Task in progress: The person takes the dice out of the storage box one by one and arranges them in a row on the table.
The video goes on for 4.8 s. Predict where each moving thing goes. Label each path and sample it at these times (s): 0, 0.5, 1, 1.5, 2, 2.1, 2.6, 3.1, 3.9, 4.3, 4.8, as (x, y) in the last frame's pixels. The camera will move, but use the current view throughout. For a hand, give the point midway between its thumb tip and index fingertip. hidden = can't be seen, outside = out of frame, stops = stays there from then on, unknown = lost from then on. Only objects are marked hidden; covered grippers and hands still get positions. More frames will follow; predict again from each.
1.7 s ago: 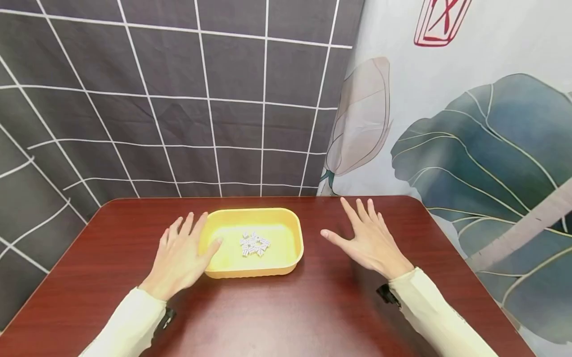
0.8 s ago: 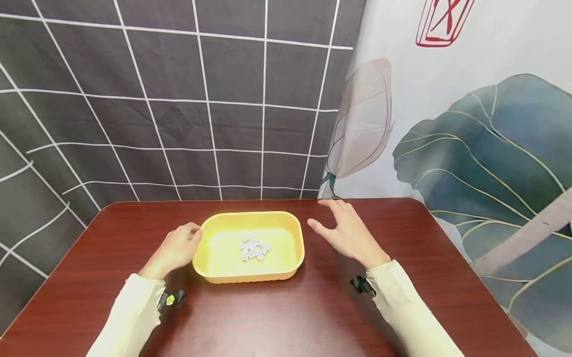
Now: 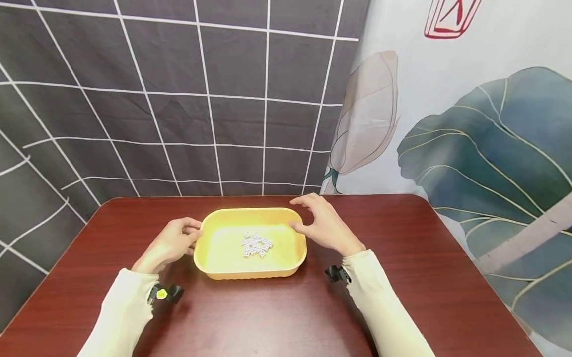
small white die: (269, 244) (269, 244) (269, 244) (269, 244) (270, 237) (270, 236) (270, 237) (271, 237) (276, 227) (283, 220) (298, 214)
right hand: (293, 215) (282, 218) (276, 225) (273, 232) (275, 237) (275, 238) (276, 243) (277, 240) (278, 229) (286, 224) (301, 218)

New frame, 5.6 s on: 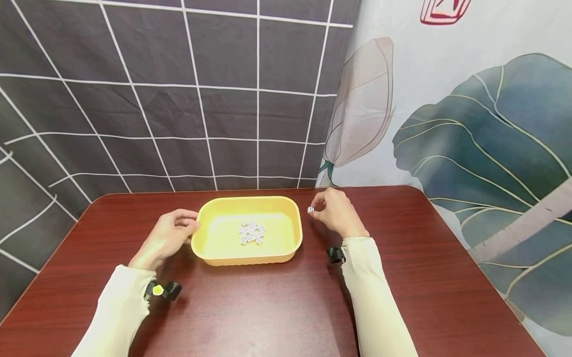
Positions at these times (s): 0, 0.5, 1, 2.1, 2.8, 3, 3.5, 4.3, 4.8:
small white die: (310, 210) (310, 217) (310, 220) stops
right hand: (315, 213) (314, 220) (315, 223) (314, 225) (305, 203) (297, 203) (282, 211) (271, 219) (268, 225)

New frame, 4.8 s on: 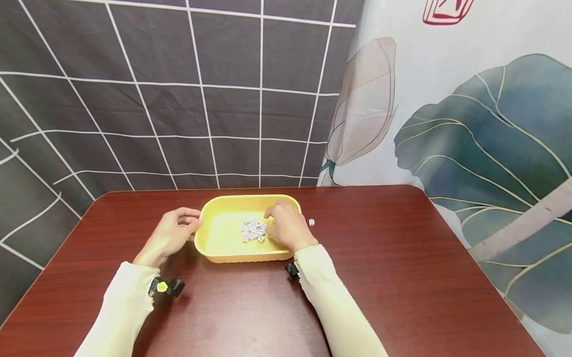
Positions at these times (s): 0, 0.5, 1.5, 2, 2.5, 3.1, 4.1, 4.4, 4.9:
small white die: (264, 227) (264, 226) (264, 227) (265, 224) (269, 219) (274, 215) (291, 208) (297, 208) (304, 207)
right hand: (270, 223) (269, 228) (270, 232) (269, 228) (273, 223) (278, 221) (296, 213) (302, 212) (310, 211)

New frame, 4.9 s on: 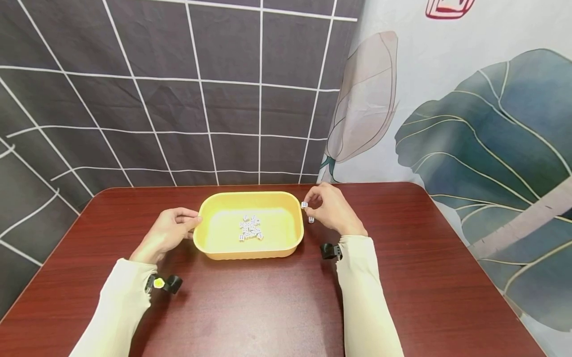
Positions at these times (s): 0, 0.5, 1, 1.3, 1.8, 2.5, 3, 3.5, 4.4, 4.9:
small white die: (304, 204) (313, 207) (317, 210) (318, 213) (318, 217) stops
right hand: (310, 208) (319, 210) (324, 213) (325, 216) (325, 220) (321, 221) (323, 216) (320, 207) (298, 206) (285, 211)

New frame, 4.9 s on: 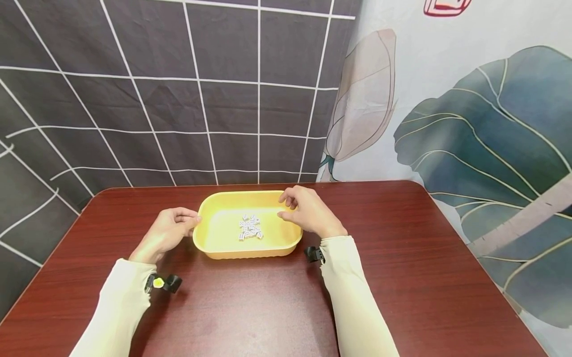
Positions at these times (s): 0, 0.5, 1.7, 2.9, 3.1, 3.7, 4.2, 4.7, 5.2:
small white die: (259, 235) (259, 235) (259, 234) (267, 222) (268, 220) (274, 215) (281, 210) (295, 203) (301, 202)
right hand: (284, 210) (274, 217) (268, 239) (274, 227) (275, 225) (280, 219) (287, 213) (301, 209) (308, 206)

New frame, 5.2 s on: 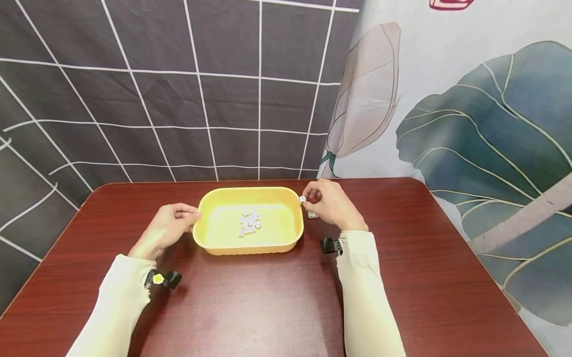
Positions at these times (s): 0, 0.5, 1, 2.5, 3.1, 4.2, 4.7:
small white die: (302, 199) (314, 199) (323, 204) (320, 213) (320, 213) hidden hidden
right hand: (309, 203) (320, 203) (330, 207) (328, 215) (325, 203) (297, 201) (283, 206)

